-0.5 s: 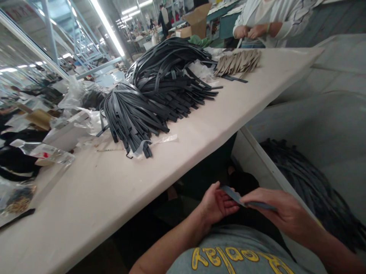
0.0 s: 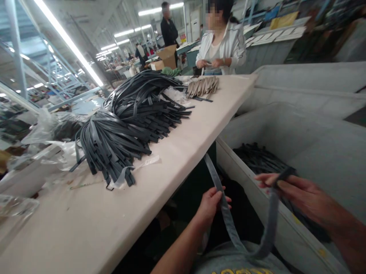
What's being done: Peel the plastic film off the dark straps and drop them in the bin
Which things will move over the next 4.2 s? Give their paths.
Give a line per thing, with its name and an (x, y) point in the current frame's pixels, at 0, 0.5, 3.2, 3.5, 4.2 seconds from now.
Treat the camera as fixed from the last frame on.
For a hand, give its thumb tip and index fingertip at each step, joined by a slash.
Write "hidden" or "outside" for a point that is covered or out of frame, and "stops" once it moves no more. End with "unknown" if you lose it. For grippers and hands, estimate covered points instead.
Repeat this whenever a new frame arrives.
dark strap: (260, 253) (239, 213) hidden hidden hidden
clear plastic sleeve: (234, 236) (240, 206) hidden hidden hidden
clear plastic sleeve: (133, 167) (133, 167) (127, 169) (191, 212) (220, 174)
right hand: (276, 184)/(266, 184) (245, 160)/(235, 161) unknown

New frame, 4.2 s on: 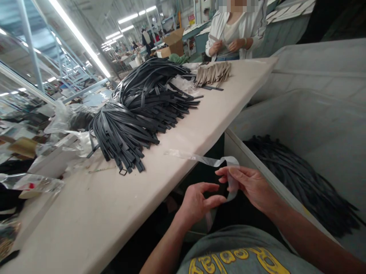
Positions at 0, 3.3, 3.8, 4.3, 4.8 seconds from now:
clear plastic sleeve: (229, 163) (196, 184) (192, 187) (209, 197) (202, 195)
dark strap: hidden (220, 206) (245, 193) (217, 187) (213, 185)
left hand: (222, 195)/(220, 190) (200, 179)/(203, 180) (194, 185)/(197, 184) (220, 204)/(224, 208) (208, 195)/(211, 201)

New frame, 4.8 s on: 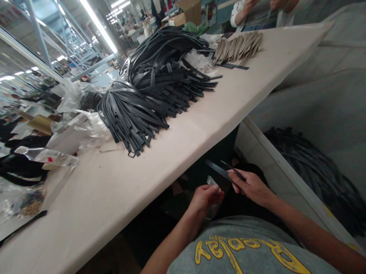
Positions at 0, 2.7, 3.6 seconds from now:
clear plastic sleeve: (213, 184) (208, 177) (206, 177)
dark strap: (226, 175) (241, 194) (242, 196)
left hand: (219, 185)/(220, 190) (218, 178)/(221, 179) (213, 176)/(215, 176)
right hand: (228, 175)/(232, 186) (247, 196)/(231, 182) unknown

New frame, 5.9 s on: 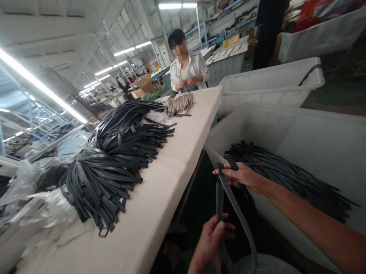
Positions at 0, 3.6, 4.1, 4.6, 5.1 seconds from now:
clear plastic sleeve: hidden hidden (56, 219) (67, 207) (157, 220)
left hand: (222, 218)/(227, 215) (61, 253)/(71, 256) (73, 216)/(69, 217) (62, 205)/(72, 209) (144, 223)/(149, 224)

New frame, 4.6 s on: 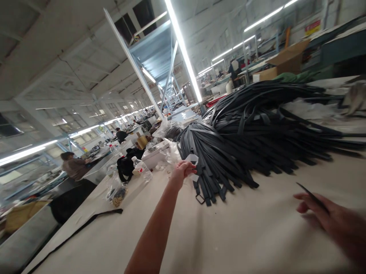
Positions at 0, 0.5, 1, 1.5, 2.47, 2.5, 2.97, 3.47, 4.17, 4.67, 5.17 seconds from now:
clear plastic sleeve: (192, 164) outside outside outside outside outside outside outside outside outside outside
left hand: (191, 161)/(193, 167) outside outside unknown

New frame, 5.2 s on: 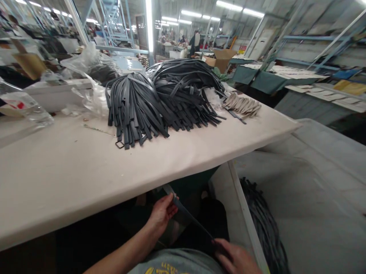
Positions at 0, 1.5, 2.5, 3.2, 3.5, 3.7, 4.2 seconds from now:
dark strap: (197, 224) (193, 215) (203, 225) (231, 273) outside (234, 263) (227, 226)
clear plastic sleeve: (170, 192) (166, 200) (179, 197) (210, 242) (201, 244) (210, 219) (227, 226)
left hand: (171, 194)/(173, 196) (178, 201)/(179, 204) (180, 200)/(183, 200) (183, 196)/(188, 203) (203, 207)/(204, 207) (215, 223)/(216, 225) (218, 215)/(219, 208)
right hand: (220, 255)/(212, 245) (200, 219)/(194, 209) (211, 237)/(201, 229) (267, 273)/outside (265, 232)/(258, 234) (249, 206)/(240, 204) (241, 186)/(233, 183)

